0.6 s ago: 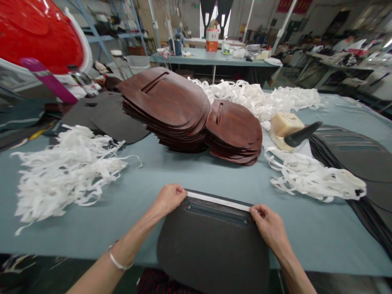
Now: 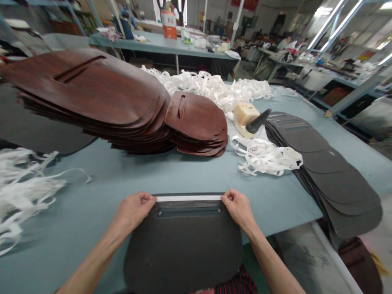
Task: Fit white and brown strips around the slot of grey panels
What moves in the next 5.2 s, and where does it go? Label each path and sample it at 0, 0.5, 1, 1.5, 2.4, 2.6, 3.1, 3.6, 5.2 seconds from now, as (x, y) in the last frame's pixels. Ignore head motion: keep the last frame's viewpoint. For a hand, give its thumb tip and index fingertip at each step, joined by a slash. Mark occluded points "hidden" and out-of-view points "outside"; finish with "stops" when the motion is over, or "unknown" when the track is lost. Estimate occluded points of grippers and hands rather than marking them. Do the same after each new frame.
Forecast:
grey slotted panel: (185, 243) (183, 244) (185, 241) (180, 246) (182, 247) (168, 246) (170, 252) (174, 249) (161, 221)
white strip: (189, 198) (179, 199) (194, 201) (186, 202) (180, 205) (171, 203) (167, 203) (164, 203) (166, 197)
left hand: (155, 198)/(151, 204) (152, 198)/(148, 195) (154, 198)/(153, 201) (147, 202)/(155, 202) (142, 216)/(155, 200) (137, 210)/(151, 194) (175, 221)/(181, 206) (172, 217)/(176, 197) (17, 183)/(34, 170)
right hand: (225, 197)/(225, 202) (211, 199)/(206, 198) (181, 198)/(175, 193) (163, 201)/(158, 203) (212, 205)/(210, 203) (200, 205)/(200, 205) (192, 200)/(193, 201) (192, 202)/(187, 204) (172, 197)/(171, 195)

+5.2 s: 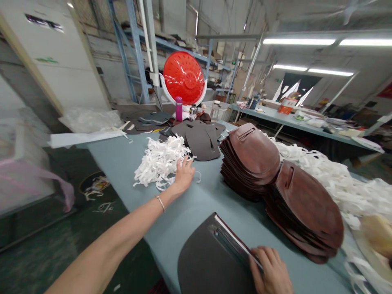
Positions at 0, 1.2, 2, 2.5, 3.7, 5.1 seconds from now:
grey slotted panel: (217, 263) outside outside outside outside (213, 264)
white strip: hidden (224, 256) (241, 270) (242, 269) (241, 265) (234, 255)
left hand: (194, 171)/(199, 168) (220, 232)/(226, 230) (214, 236)/(213, 240) (214, 234)/(212, 238) (213, 252)/(229, 251) (209, 224)/(221, 214)
right hand: (254, 258)/(252, 255) (232, 265)/(229, 281) outside outside outside/(257, 276) (221, 221)/(216, 215)

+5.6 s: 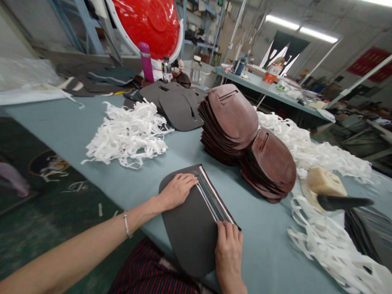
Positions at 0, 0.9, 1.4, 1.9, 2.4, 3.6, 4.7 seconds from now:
grey slotted panel: (196, 220) (196, 230) (197, 227) stops
white strip: (208, 204) (206, 206) (208, 210) (208, 209) (209, 210) (208, 194) (211, 211)
left hand: (189, 188)/(199, 184) (189, 199)/(199, 193) (188, 197)/(198, 191) (188, 200)/(198, 192) (188, 201)/(197, 193) (188, 199)/(196, 195) (192, 209)/(210, 208)
right hand: (222, 231)/(216, 222) (211, 210)/(210, 205) (225, 233)/(222, 238) (227, 235)/(224, 240) (229, 234)/(224, 237) (224, 204)/(222, 200) (234, 243)/(232, 245)

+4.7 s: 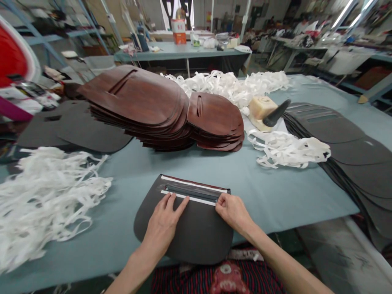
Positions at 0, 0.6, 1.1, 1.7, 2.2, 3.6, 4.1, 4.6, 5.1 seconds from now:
left hand: (171, 212)/(187, 197) (198, 215)/(209, 203) (153, 194)/(152, 191) (158, 200)/(158, 194) (159, 203)/(167, 194) (171, 211)/(180, 198) (181, 215)/(191, 200) (173, 215)/(186, 198) (181, 213)/(193, 202)
right hand: (222, 205)/(221, 208) (224, 205)/(220, 201) (189, 198)/(185, 196) (180, 192)/(179, 196) (183, 201)/(178, 202) (193, 207)/(189, 202) (216, 212)/(211, 207) (208, 205)/(205, 205) (207, 210)/(204, 211)

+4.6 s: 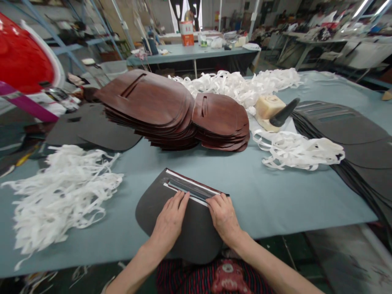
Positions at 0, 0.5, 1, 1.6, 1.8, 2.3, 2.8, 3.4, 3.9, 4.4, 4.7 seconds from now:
grey slotted panel: (188, 216) (187, 217) (177, 214) (179, 214) (178, 217) (173, 221) (177, 221) (180, 214) (179, 215) (181, 224) (177, 226)
white strip: (194, 198) (193, 198) (187, 198) (186, 200) (182, 198) (181, 199) (181, 200) (189, 201) (188, 202) (188, 209) (185, 205)
left hand: (177, 211)/(190, 195) (184, 209)/(196, 200) (195, 217)/(203, 204) (188, 218)/(197, 212) (169, 201)/(175, 194) (169, 200)/(176, 187) (170, 199)/(178, 188) (194, 218)/(201, 208) (201, 229)/(210, 217) (181, 203)/(189, 194) (181, 205)/(187, 194)
right hand: (211, 204)/(207, 203) (209, 208)/(206, 209) (210, 212)/(205, 208) (216, 214)/(211, 217) (202, 199)/(196, 197) (180, 195)/(177, 192) (201, 213)/(195, 206) (211, 225)/(207, 222) (213, 224)/(208, 227) (198, 194)/(193, 188) (192, 201)/(183, 197)

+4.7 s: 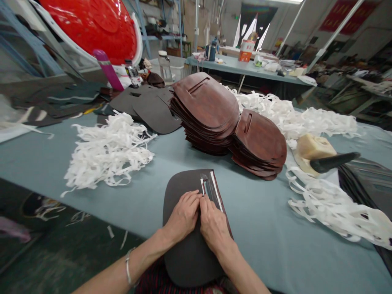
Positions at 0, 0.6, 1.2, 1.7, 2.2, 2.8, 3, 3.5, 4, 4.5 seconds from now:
grey slotted panel: (195, 229) (194, 229) (181, 200) (168, 192) (168, 192) (189, 193) (187, 190) stops
white strip: (207, 212) (186, 200) stops
white strip: hidden hidden hidden (135, 141) (193, 156) (202, 180) (199, 186) (197, 204) (184, 210) (185, 207)
left hand: (196, 209)/(205, 201) (200, 226)/(206, 203) (166, 180)/(169, 175) (125, 154)/(125, 144) (123, 153)/(122, 146) (178, 183)/(182, 177) (212, 196)/(215, 201) (193, 202)/(191, 208) (157, 201)/(157, 205) (153, 199)/(154, 203)
right hand: (209, 210)/(201, 202) (212, 204)/(204, 200) (188, 201)/(189, 202) (142, 135)/(143, 141) (209, 161)/(208, 167) (220, 198)/(214, 195) (220, 205)/(211, 198) (215, 208)/(215, 215) (211, 216)/(213, 221) (212, 213)/(214, 219)

